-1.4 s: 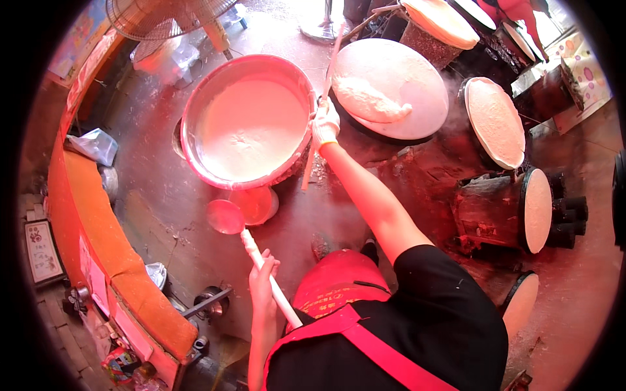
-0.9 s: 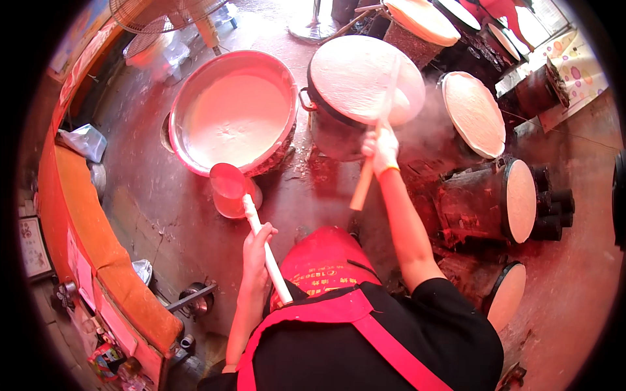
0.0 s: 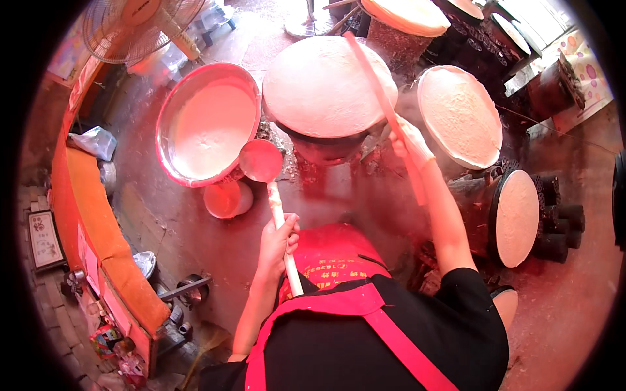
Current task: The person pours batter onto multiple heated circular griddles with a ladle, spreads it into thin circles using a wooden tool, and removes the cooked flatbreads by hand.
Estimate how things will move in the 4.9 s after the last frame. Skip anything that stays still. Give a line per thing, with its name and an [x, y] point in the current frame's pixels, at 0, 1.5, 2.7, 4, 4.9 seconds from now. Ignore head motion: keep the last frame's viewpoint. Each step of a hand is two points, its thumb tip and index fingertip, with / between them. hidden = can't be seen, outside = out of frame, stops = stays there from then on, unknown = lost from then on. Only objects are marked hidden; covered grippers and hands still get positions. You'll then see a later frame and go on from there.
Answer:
metal ladle with pale handle: [274, 195] [310, 117] [323, 147] [310, 24] [496, 104]
long flat wooden spreader: [390, 115] [353, 175] [399, 116] [452, 39] [515, 147]
thin round flatbread: [460, 115] [460, 115] [460, 115] [400, 11] [417, 8]
left hand: [294, 216]/[294, 218] [320, 133]/[320, 133] [307, 166]/[324, 164] [314, 33]/[316, 36] [488, 105]/[486, 98]
right hand: [399, 119]/[391, 115] [355, 177]/[355, 168] [419, 134]/[424, 124] [439, 37]/[439, 40] [521, 194]/[521, 177]

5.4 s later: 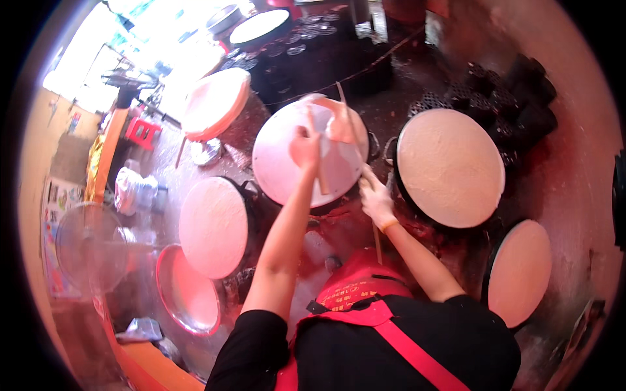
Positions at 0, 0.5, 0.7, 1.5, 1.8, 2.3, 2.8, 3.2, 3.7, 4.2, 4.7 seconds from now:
metal ladle with pale handle: [312, 125] [240, 181] [247, 231] [261, 264] [282, 264] [285, 277] [289, 283] [276, 258] [244, 304] [249, 312] [276, 291]
long flat wooden spreader: [362, 166] [350, 176] [327, 148] [320, 165] [335, 147] [345, 136] [339, 161] [354, 172] [271, 199] [324, 213] [358, 201]
left hand: [317, 133]/[308, 134] [242, 198]/[241, 186] [254, 242]/[271, 242] [270, 269]/[284, 270] [284, 270]/[302, 267] [292, 279]/[305, 273] [297, 288]/[309, 284] [283, 268]/[295, 267] [249, 316]/[262, 319] [256, 321]/[265, 321] [283, 300]/[294, 298]
right hand: [363, 183]/[363, 169] [349, 187]/[355, 174] [323, 151]/[331, 139] [347, 173]/[338, 166] [342, 149]/[335, 141] [351, 135]/[343, 131] [363, 157]/[353, 157] [374, 190]/[369, 179] [273, 206]/[272, 195] [328, 224]/[331, 211] [366, 208]/[362, 198]

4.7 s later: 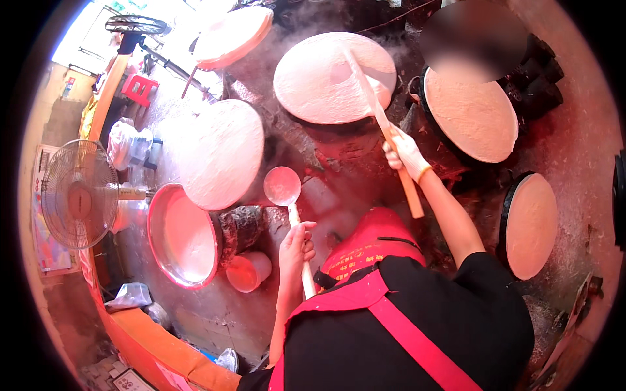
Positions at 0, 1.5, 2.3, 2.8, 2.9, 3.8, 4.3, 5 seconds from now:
metal ladle with pale handle: [293, 215] [306, 168] [310, 109] [310, 213] [310, 233] [285, 289] [289, 291] [288, 281]
long flat wooden spreader: [383, 125] [391, 96] [401, 104] [283, 244] [303, 263] [297, 311] [306, 316] [296, 301]
left hand: [301, 225]/[313, 225] [314, 181]/[314, 186] [318, 117]/[323, 119] [320, 215]/[328, 221] [321, 235]/[324, 237] [289, 288]/[294, 281] [290, 290]/[293, 283] [293, 282]/[296, 276]
right hand: [392, 131]/[387, 124] [392, 103]/[392, 94] [407, 112]/[403, 105] [338, 213]/[330, 208] [350, 163]/[346, 165] [292, 183]/[288, 182] [283, 180]/[284, 178] [356, 139]/[357, 137]

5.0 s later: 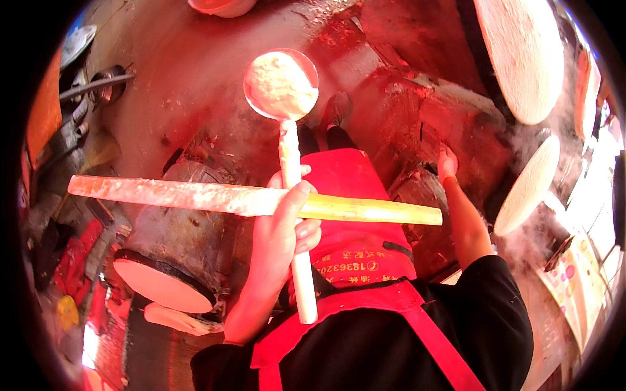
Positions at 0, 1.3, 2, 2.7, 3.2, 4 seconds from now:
metal ladle with pale handle: [290, 156] [492, 219] [523, 272] [584, 157] hidden outside
long flat wooden spreader: [256, 201] [502, 235] [495, 295] [605, 239] [583, 147] outside
thin round flatbread: [459, 287] [459, 287] [448, 303] [589, 201] [588, 96] hidden
left hand: [304, 186]/[308, 170] [478, 231]/[468, 232] [524, 277]/[514, 279] [579, 176]/[569, 173] unknown
right hand: [442, 147]/[441, 143] [476, 252]/[470, 241] [469, 305]/[465, 299] [615, 243]/[613, 245] [585, 138]/[584, 136] [535, 31]/[520, 15]

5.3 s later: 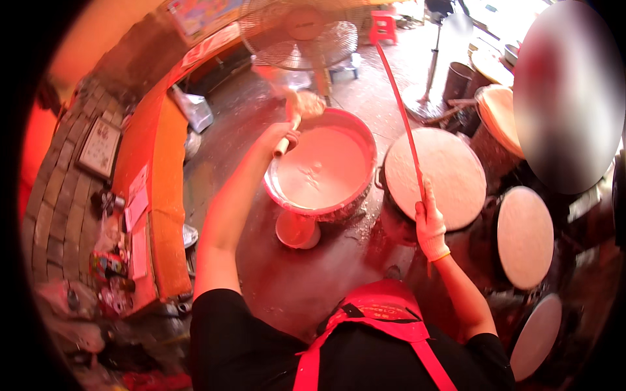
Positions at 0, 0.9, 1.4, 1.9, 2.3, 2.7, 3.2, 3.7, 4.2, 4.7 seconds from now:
metal ladle with pale handle: [295, 121] [487, 256] [554, 362] [562, 350] [577, 323] [524, 299] [513, 301] [498, 321] [484, 316] [486, 321]
long flat wooden spreader: [416, 161] [488, 367] [531, 390] [511, 378] [503, 370] [529, 347] [524, 354] [529, 351] [530, 362] [516, 362]
left hand: [293, 121]/[297, 130] [474, 243]/[476, 267] [548, 359]/[554, 354] [556, 358]/[552, 358] [565, 330]/[561, 330] [512, 318]/[508, 316] [500, 319]/[495, 318] [488, 340]/[484, 338] [476, 335]/[476, 329] [475, 342]/[474, 335]
right hand: [422, 208]/[431, 185] [474, 382]/[478, 375] outside [506, 379]/[511, 381] [501, 373]/[504, 372] [529, 350]/[533, 345] [523, 356]/[527, 352] [528, 355]/[531, 348] [531, 366]/[534, 359] [511, 377]/[511, 369]

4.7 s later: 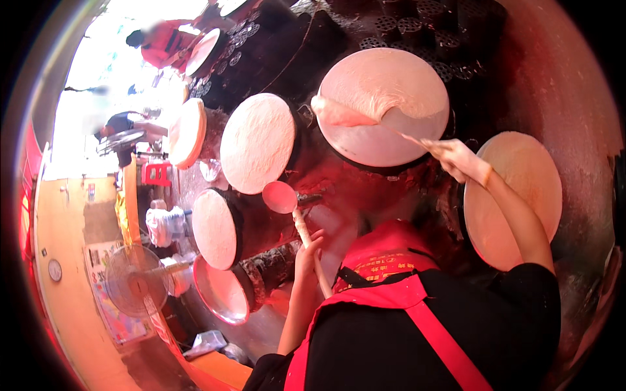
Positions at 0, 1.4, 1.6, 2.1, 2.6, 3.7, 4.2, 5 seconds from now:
metal ladle with pale handle: [300, 225] [270, 235] [283, 231] [318, 224] [330, 219] [328, 169] [308, 205] [393, 203]
long flat wooden spreader: [411, 140] [376, 165] [352, 173] [411, 179] [445, 160] [424, 173] [399, 236] [490, 139]
left hand: [322, 238]/[323, 231] [280, 255]/[286, 254] [292, 252]/[299, 250] [331, 246]/[336, 243] [335, 236]/[342, 236] [323, 178]/[330, 180] [291, 205]/[301, 215] [380, 226]/[386, 222]
right hand: [434, 148]/[424, 144] [378, 163]/[377, 158] [353, 177]/[354, 167] [420, 191]/[416, 179] [445, 169]/[447, 156] [432, 189]/[430, 173] [397, 258]/[410, 244] [493, 167]/[495, 170]

